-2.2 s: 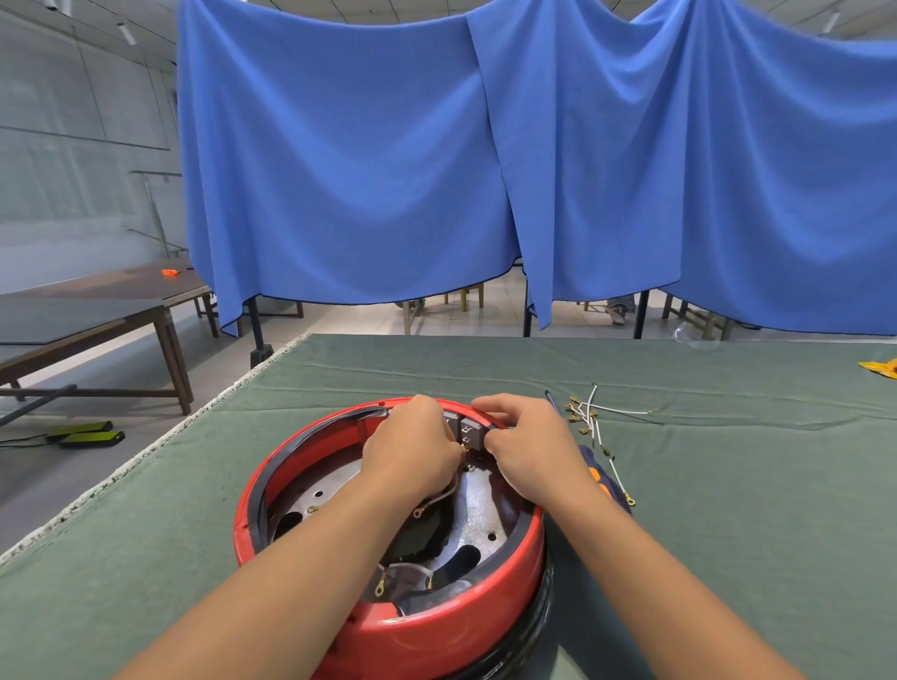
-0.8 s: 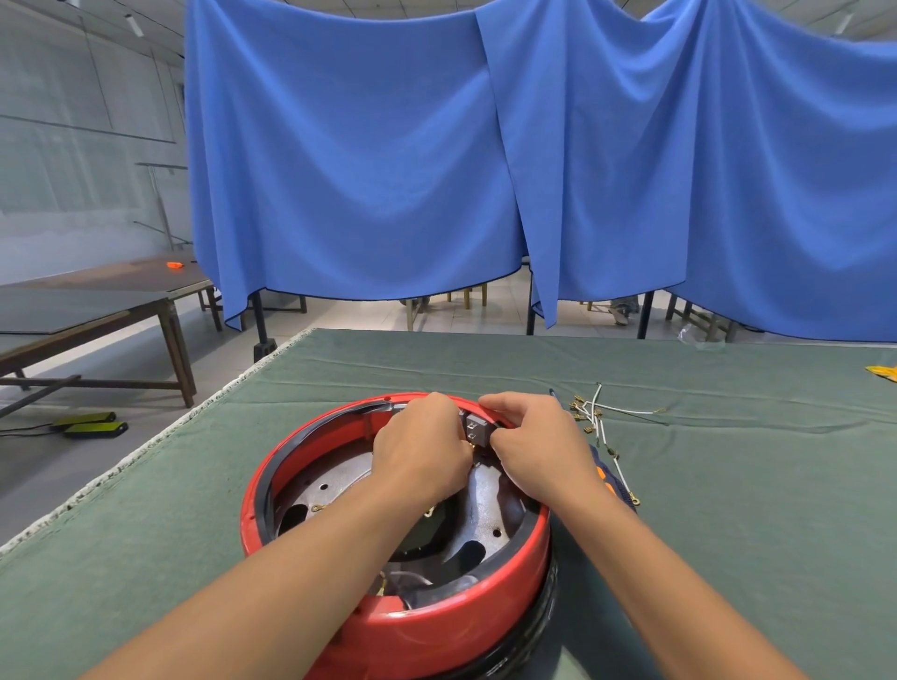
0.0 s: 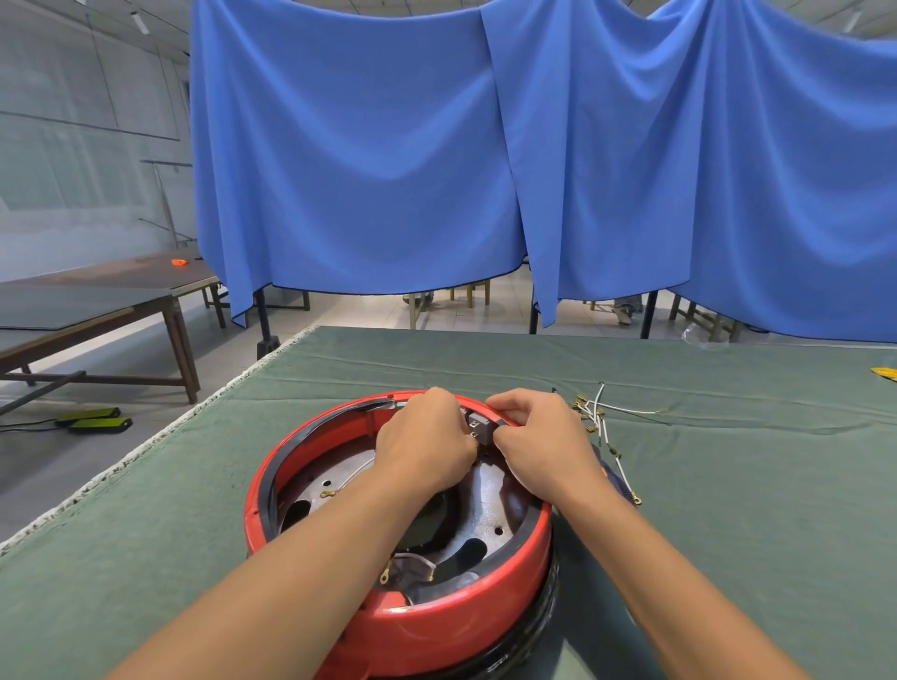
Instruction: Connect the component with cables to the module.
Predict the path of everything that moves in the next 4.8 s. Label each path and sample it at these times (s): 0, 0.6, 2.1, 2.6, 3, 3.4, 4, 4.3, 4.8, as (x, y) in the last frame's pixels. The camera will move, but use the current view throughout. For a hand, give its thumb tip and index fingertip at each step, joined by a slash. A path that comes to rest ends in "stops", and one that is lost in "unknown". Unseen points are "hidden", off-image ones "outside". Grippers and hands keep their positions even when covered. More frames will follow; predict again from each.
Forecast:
black power socket with white cables: (399, 558) (342, 586) (337, 597) (331, 592) (331, 592) (331, 591) (330, 590) (339, 592) (330, 590)
left hand: (462, 436)/(454, 448) (417, 415)/(423, 412) (450, 433)/(443, 455) (455, 434)/(449, 456) (456, 431)/(450, 454) (455, 434)/(450, 454) (456, 436)/(452, 453) (449, 430)/(448, 454) (447, 436)/(445, 467)

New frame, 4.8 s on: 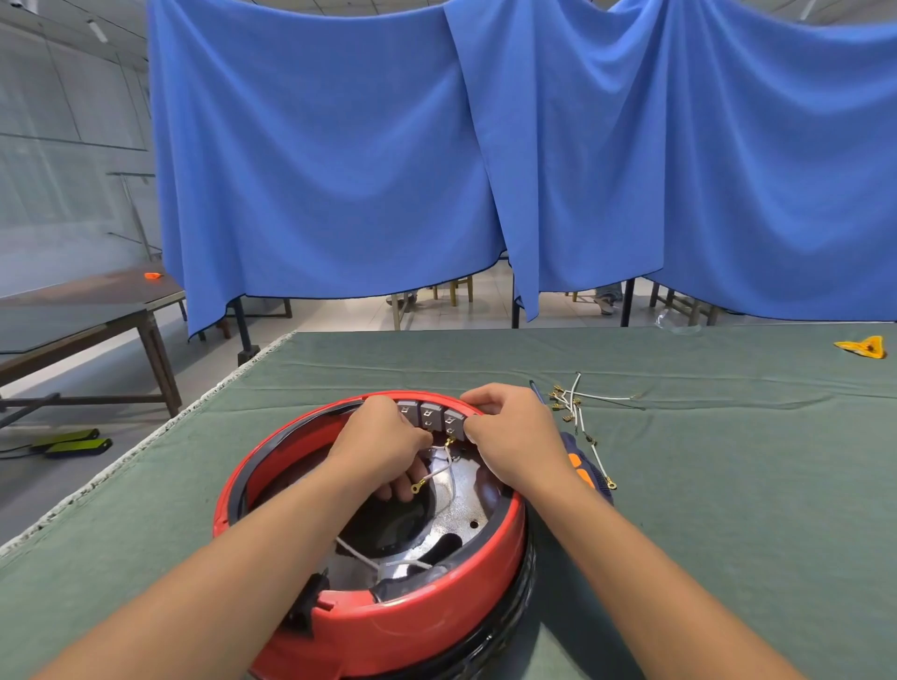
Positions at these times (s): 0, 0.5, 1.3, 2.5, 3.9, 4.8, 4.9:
black power socket with white cables: (310, 597) (307, 599) (310, 600) (320, 604) (355, 565) stops
right hand: (468, 425)/(448, 402) (470, 424)/(451, 401) (469, 422)/(451, 402) (452, 428)/(429, 403) (476, 428)/(434, 407) (473, 427)/(434, 415) (475, 425)/(435, 416)

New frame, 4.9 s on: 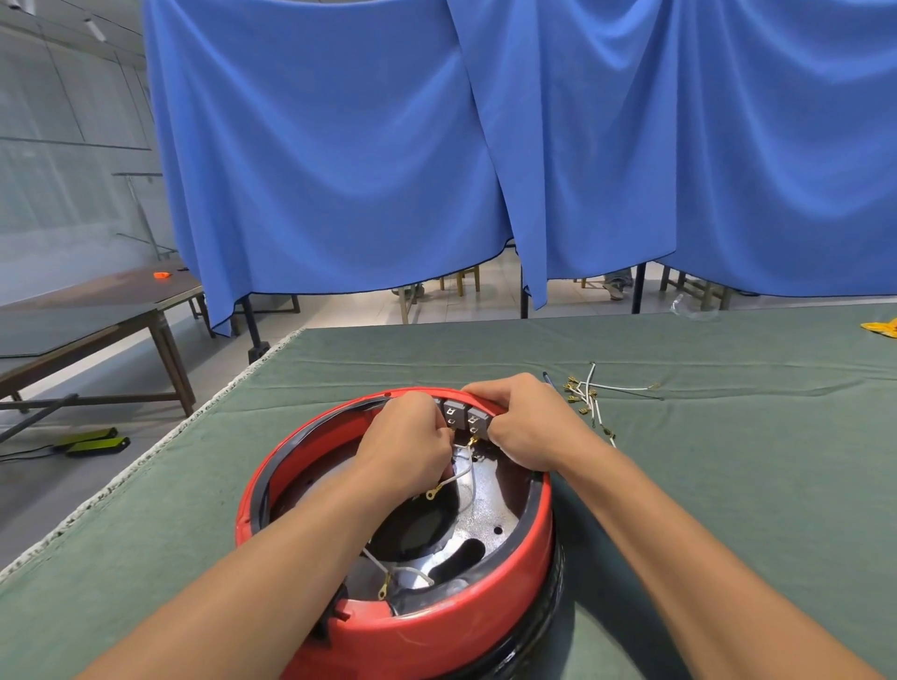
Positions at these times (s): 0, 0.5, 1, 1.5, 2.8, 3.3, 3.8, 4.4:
round red and black cooker base: (404, 536) (404, 536) (406, 550) (400, 556) (409, 531) stops
black power socket with white cables: (373, 562) (368, 569) (351, 580) (332, 618) (381, 569) (372, 512) (363, 460) (361, 460)
left hand: (441, 427)/(440, 456) (423, 413)/(429, 436) (424, 444)/(444, 457) (438, 451)/(448, 475) (458, 444)/(467, 454) (455, 442)/(466, 449) (453, 440)/(470, 447) (453, 436)/(465, 458)
right hand: (490, 422)/(449, 413) (487, 422)/(449, 398) (504, 434)/(480, 428) (461, 429)/(448, 422) (477, 414)/(477, 416) (474, 414)/(475, 415) (472, 413)/(472, 414) (479, 415)/(476, 418)

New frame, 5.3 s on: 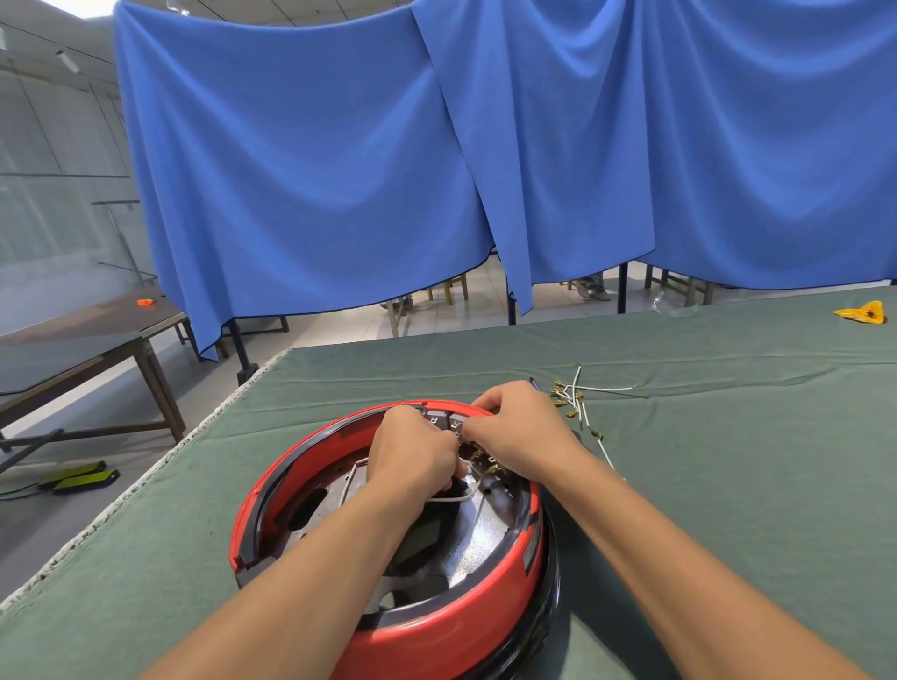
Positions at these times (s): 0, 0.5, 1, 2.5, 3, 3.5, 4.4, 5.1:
black power socket with white cables: (349, 481) (344, 494) (364, 590) (372, 577) (369, 575) (388, 532) (416, 468) hidden
left hand: (442, 446)/(459, 472) (434, 442)/(451, 466) (407, 442)/(425, 446) (431, 441)/(432, 441) (430, 439)/(433, 439) (429, 436)/(432, 437) (439, 439)/(420, 443) (414, 435)/(423, 422)
right hand: (468, 429)/(469, 428) (468, 385)/(478, 432) (467, 403)/(471, 417) stops

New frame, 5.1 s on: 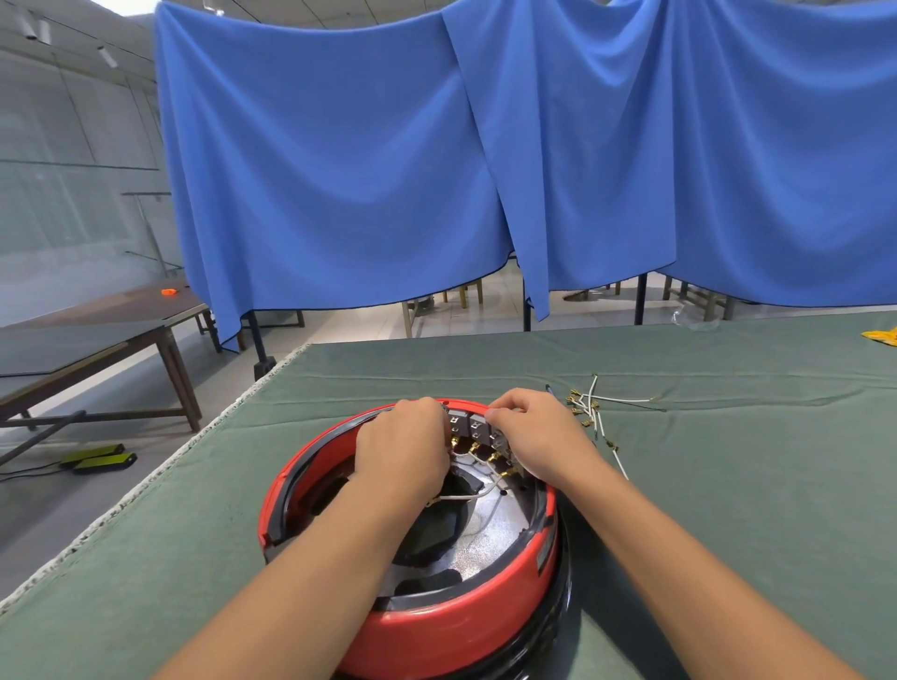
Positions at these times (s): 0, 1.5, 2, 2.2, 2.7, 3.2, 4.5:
round red and black cooker base: (418, 544) (425, 543) (424, 545) (422, 546) (424, 546) (428, 546) (437, 527)
black power socket with white cables: hidden (293, 546) (292, 545) (289, 545) (298, 546) (295, 548) (423, 430)
left hand: (431, 435)/(439, 423) (436, 427)/(441, 423) (435, 424)/(441, 423) (437, 426)/(443, 423) (470, 441)/(445, 421) (475, 441)/(448, 426) (399, 423)/(404, 445)
right hand: (489, 407)/(482, 418) (481, 424)/(457, 418) (484, 421)/(461, 425) (485, 423)/(464, 427) (485, 408)/(465, 408) (488, 410)/(461, 415) (505, 412)/(515, 425)

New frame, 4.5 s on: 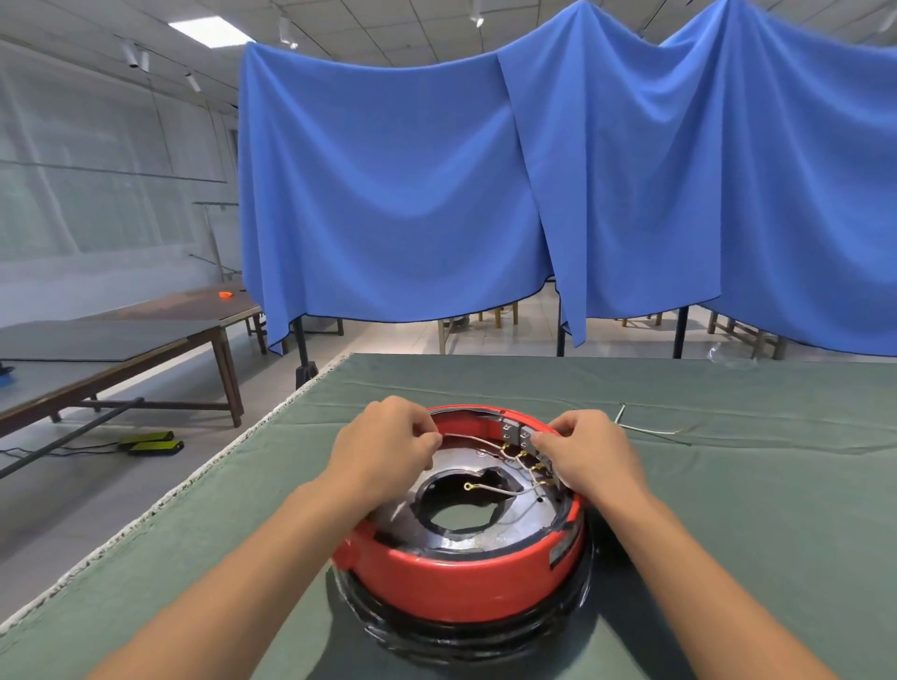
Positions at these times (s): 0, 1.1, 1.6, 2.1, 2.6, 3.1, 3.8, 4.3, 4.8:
round red and black cooker base: (461, 530) (472, 533) (493, 534) (512, 537) stops
black power socket with white cables: (455, 439) (390, 484) (412, 478) stops
left hand: (435, 431)/(438, 451) (386, 449)/(389, 447) (417, 464)/(427, 440) (427, 445)/(436, 431) (426, 442)/(436, 431) (417, 434)/(434, 433) stops
right hand: (531, 430)/(539, 443) (418, 464)/(382, 453) (434, 475)/(438, 484) (422, 476)/(419, 481) (439, 462)/(431, 473) (418, 470)/(419, 476) (418, 465)/(414, 470) stops

